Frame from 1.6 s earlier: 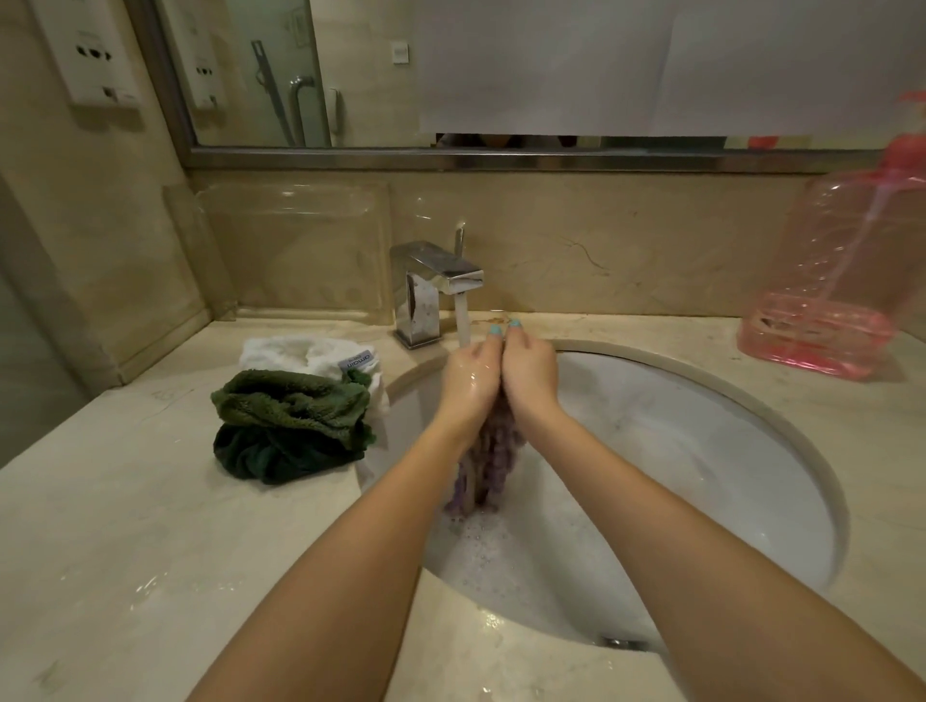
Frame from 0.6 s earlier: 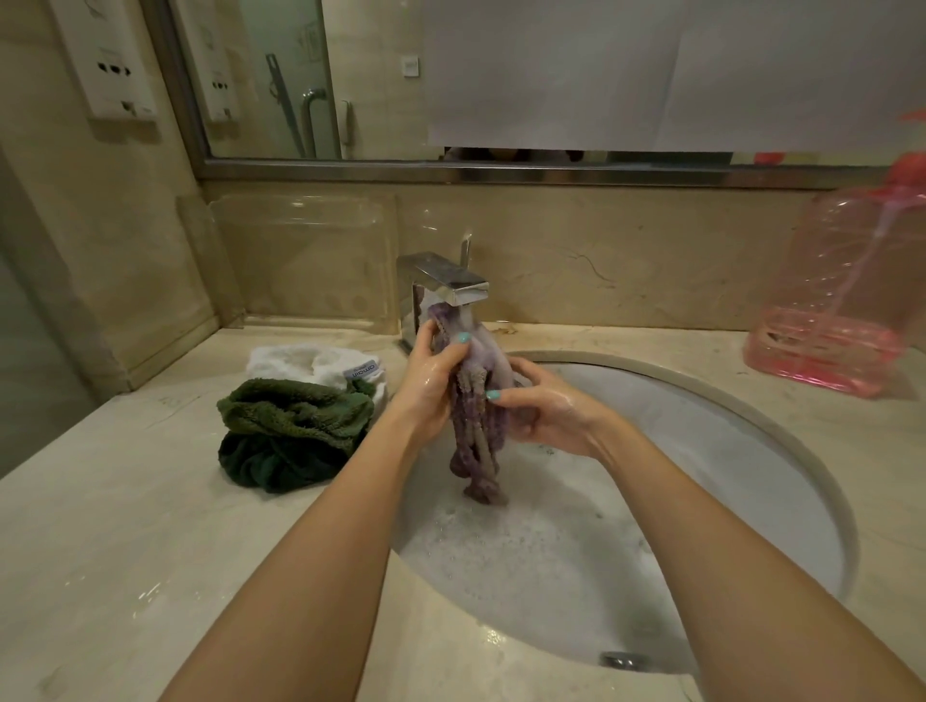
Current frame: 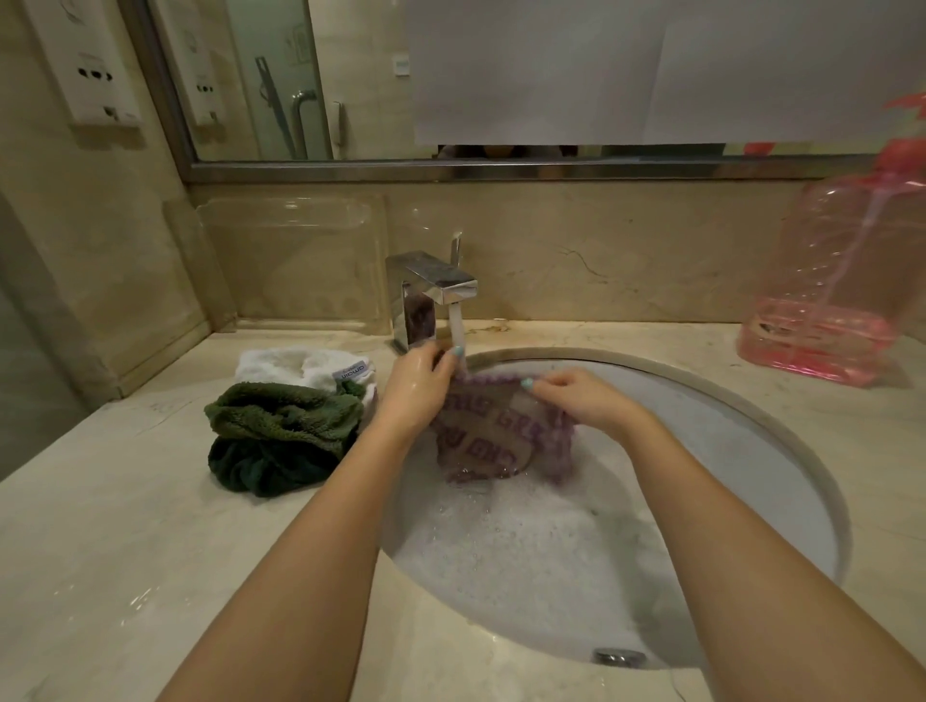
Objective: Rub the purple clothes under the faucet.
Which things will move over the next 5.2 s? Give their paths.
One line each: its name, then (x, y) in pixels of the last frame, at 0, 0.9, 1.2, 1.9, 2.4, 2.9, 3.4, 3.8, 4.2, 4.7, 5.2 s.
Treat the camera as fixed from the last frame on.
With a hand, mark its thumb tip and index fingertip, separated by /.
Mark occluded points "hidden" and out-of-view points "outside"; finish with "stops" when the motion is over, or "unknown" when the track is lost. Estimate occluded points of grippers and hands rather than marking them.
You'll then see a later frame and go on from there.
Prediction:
purple patterned cloth: (499, 427) (477, 382) (483, 442) (497, 403) (485, 371) (457, 366) (522, 410) (460, 406) (482, 404) (464, 407) (450, 385)
left hand: (461, 346)/(453, 343) (431, 329)/(441, 328) (474, 352)/(496, 371) (485, 325)/(499, 349) (441, 342)/(458, 356) (405, 334)/(422, 340) (521, 345)/(523, 383) (435, 350)/(455, 365) (471, 327)/(486, 370) (471, 334)/(471, 361) (411, 316)/(424, 330)
right hand: (523, 382)/(534, 406) (494, 329)/(462, 348) (487, 337)/(470, 363) (509, 362)/(491, 392) (508, 335)/(496, 338) (468, 325)/(448, 330) (510, 346)/(499, 368) (439, 339)/(453, 373) (490, 321)/(477, 357) (484, 337)/(474, 372) (487, 342)/(482, 350)

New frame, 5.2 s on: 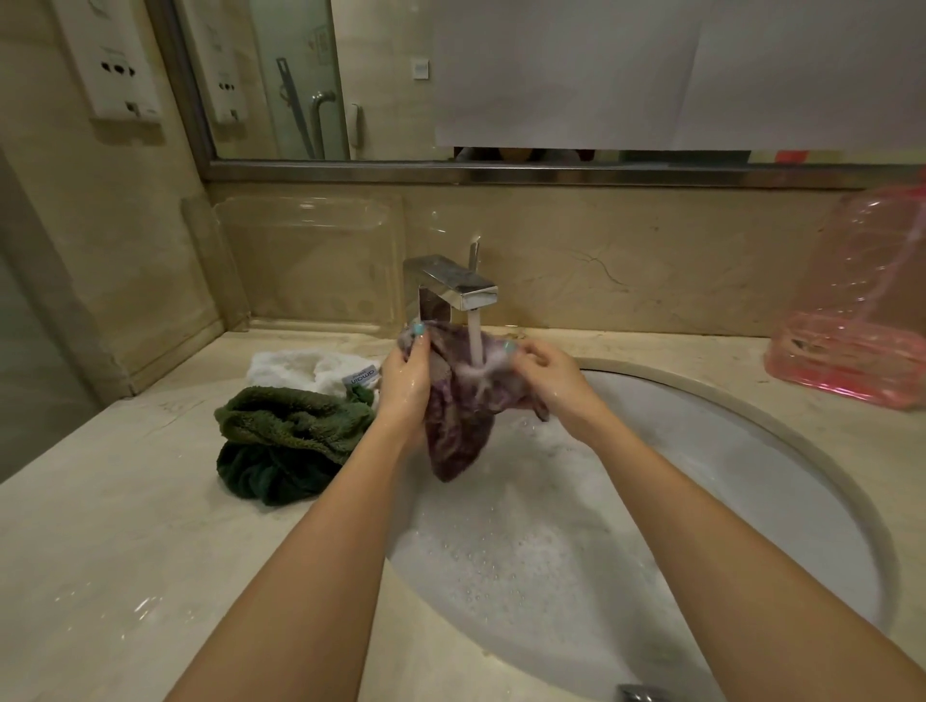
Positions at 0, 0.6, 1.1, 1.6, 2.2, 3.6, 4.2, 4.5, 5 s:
purple patterned cloth: (466, 394) (474, 439) (466, 449) (478, 407) (490, 443) (503, 406) (492, 420) (517, 406) (493, 377)
left hand: (428, 321)/(441, 336) (448, 340)/(454, 340) (457, 356)/(475, 372) (435, 317)/(466, 336) (488, 343)/(507, 369) (472, 342)/(476, 343) (468, 355)/(488, 369) (490, 340)/(512, 361) (474, 372)/(459, 372)
right hand: (505, 350)/(500, 358) (461, 351)/(456, 383) (460, 356)/(465, 390) (502, 342)/(483, 363) (502, 342)/(487, 365) (507, 355)/(493, 362) (500, 354)/(497, 376) (533, 339)/(516, 371) (509, 360)/(501, 346)

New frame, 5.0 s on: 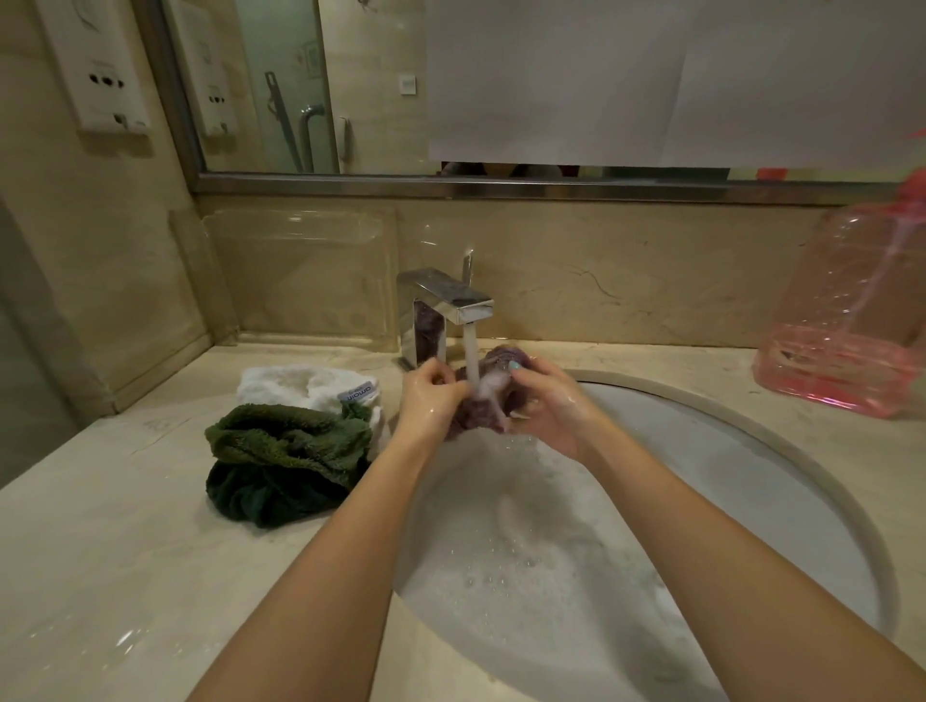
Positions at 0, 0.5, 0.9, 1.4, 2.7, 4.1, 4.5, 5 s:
purple patterned cloth: (489, 391) (484, 395) (461, 431) (465, 437) (506, 424) (488, 389) (482, 412) (464, 409)
left hand: (470, 386)/(455, 385) (475, 364)/(473, 359) (440, 360)/(452, 363) (450, 369)/(471, 387) (493, 352)/(510, 386) (478, 379)/(481, 388) (460, 357)/(480, 367) (445, 373)/(461, 378)
right hand: (505, 373)/(496, 359) (500, 363)/(487, 355) (449, 363)/(446, 395) (449, 366)/(455, 405) (509, 341)/(485, 375) (501, 361)/(506, 363) (476, 346)/(470, 377) (463, 363)/(456, 388)

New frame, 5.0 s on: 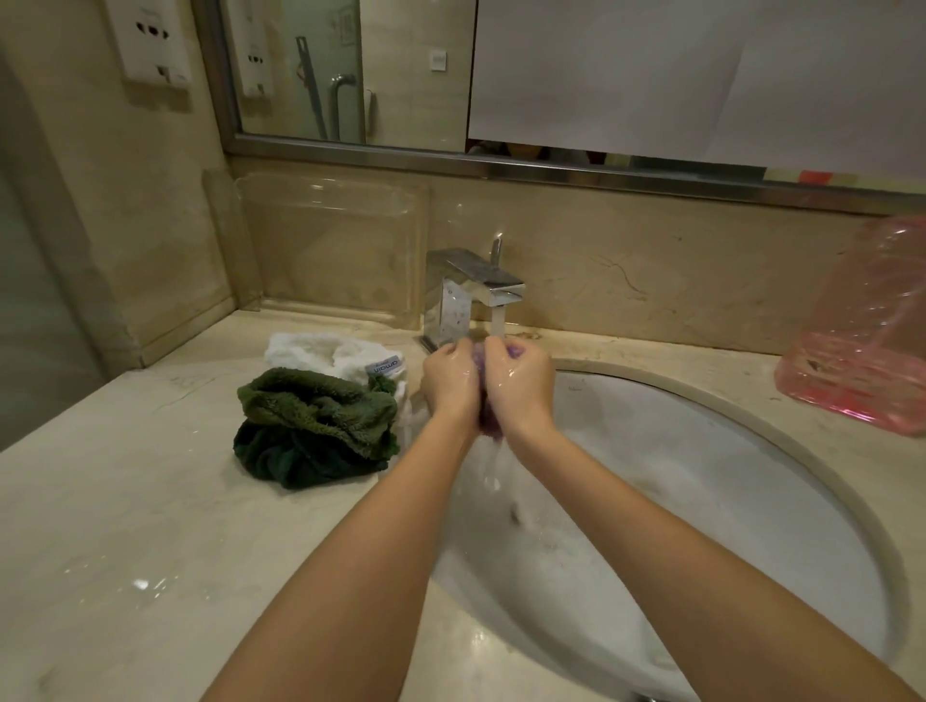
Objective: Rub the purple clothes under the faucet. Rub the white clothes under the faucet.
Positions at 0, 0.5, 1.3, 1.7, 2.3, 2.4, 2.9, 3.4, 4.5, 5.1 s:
purple patterned cloth: (486, 391) (489, 392) (507, 389) (496, 392) (317, 349) (316, 351) (306, 349) stops
white cloth: hidden hidden hidden hidden hidden hidden (664, 556) (655, 579) (512, 439) (526, 444)
left hand: (468, 353)/(486, 360) (458, 343)/(485, 361) (500, 327)/(493, 325) (484, 342)/(487, 348) (288, 318)/(287, 318) (259, 335)/(260, 332) (551, 411)/(549, 390) (608, 559)/(591, 529) (497, 368)/(492, 362) (500, 358)/(507, 377)
right hand: (489, 344)/(482, 369) (508, 347)/(499, 372) (519, 326)/(504, 333) (505, 344)/(502, 356) (347, 334)/(337, 328) (382, 340)/(360, 334) (577, 422)/(562, 418) (656, 544)/(653, 530) (527, 402)/(528, 405) (549, 350)/(556, 371)

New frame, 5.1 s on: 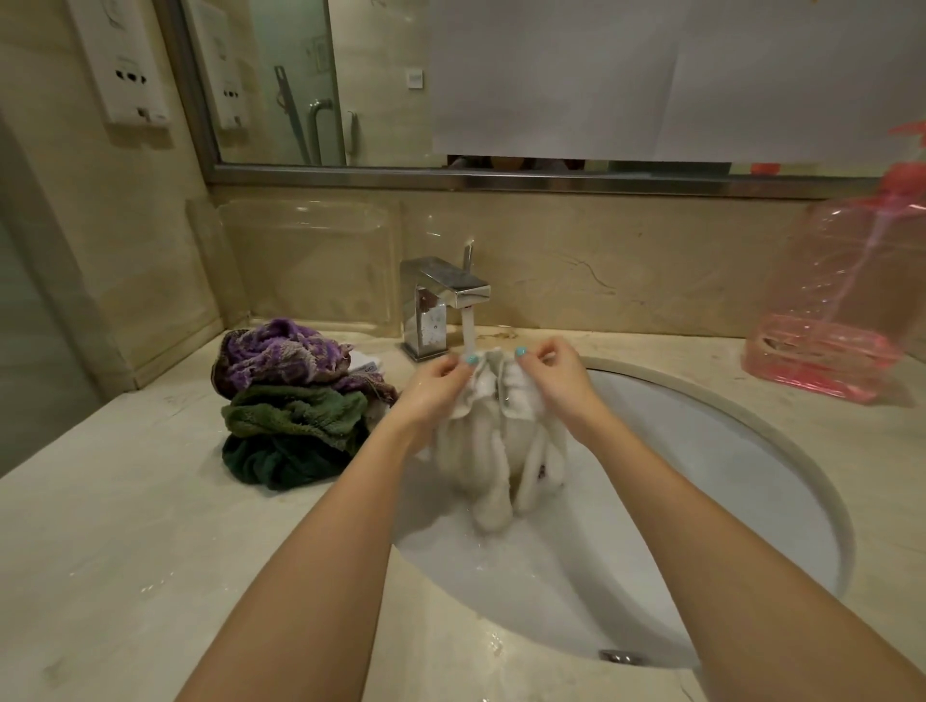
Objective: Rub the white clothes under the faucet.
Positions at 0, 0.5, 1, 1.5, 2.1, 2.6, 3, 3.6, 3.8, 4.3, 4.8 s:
white cloth: (496, 434) (477, 456) (470, 443) (475, 436) (468, 446) (475, 423) (473, 441) (491, 441) (493, 449) (463, 425) (494, 444)
left hand: (473, 357)/(481, 375) (509, 362)/(500, 381) (469, 343)/(477, 356) (431, 339)/(446, 341) (455, 350)/(472, 360) (445, 346)/(450, 345) (442, 337)/(459, 356) (494, 327)/(490, 363) (521, 389)/(518, 415) (445, 327)/(468, 339) (500, 371)/(484, 386)
right hand: (519, 347)/(526, 365) (508, 360)/(514, 370) (489, 389)/(491, 389) (481, 355)/(479, 371) (481, 350)/(470, 367) (495, 338)/(479, 337) (475, 342)/(480, 374) (521, 325)/(522, 359) (529, 318)/(525, 349) (498, 425)/(496, 428) (521, 362)/(504, 377)

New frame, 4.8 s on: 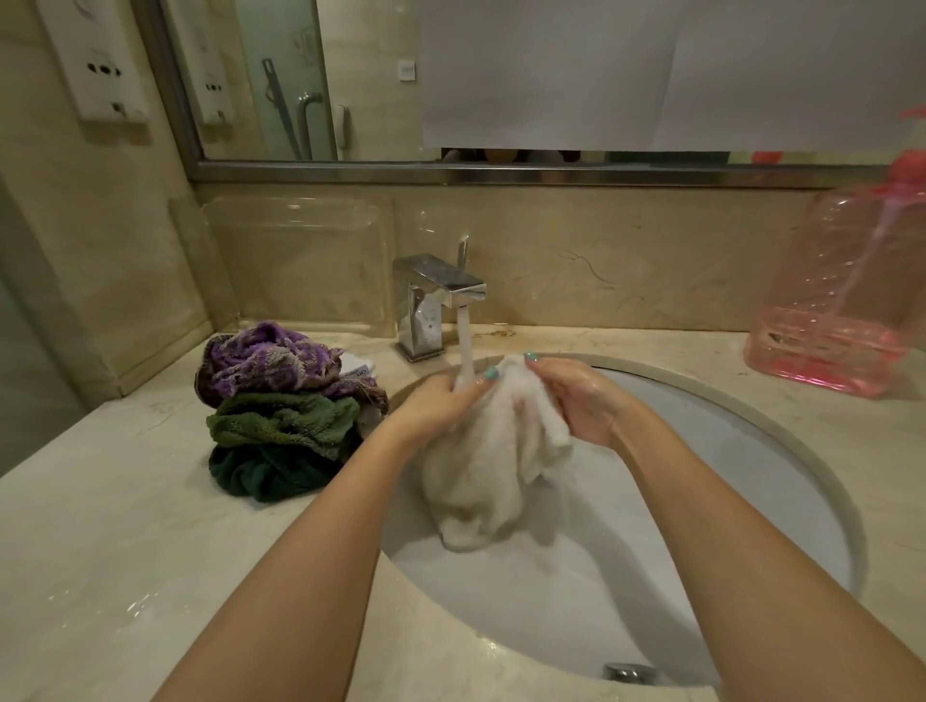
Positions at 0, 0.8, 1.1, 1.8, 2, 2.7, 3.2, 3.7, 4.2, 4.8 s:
white cloth: (492, 449) (467, 428) (477, 474) (458, 442) (457, 432) (509, 445) (471, 433) (467, 436) (467, 458) (468, 426)
left hand: (497, 372)/(482, 387) (438, 332)/(450, 341) (479, 352)/(500, 388) (434, 329)/(460, 354) (428, 329)/(455, 345) (484, 359)/(472, 376) (447, 352)/(463, 370) (435, 353)/(438, 351) (443, 363)/(459, 371) (444, 347)/(455, 357)
right hand: (518, 362)/(502, 378) (488, 346)/(477, 347) (491, 348)/(483, 369) (494, 445)/(485, 435) (483, 432)/(479, 435) (492, 372)/(485, 390) (474, 374)/(477, 385) (456, 350)/(451, 375) (459, 354)/(464, 382) (486, 366)/(480, 389)

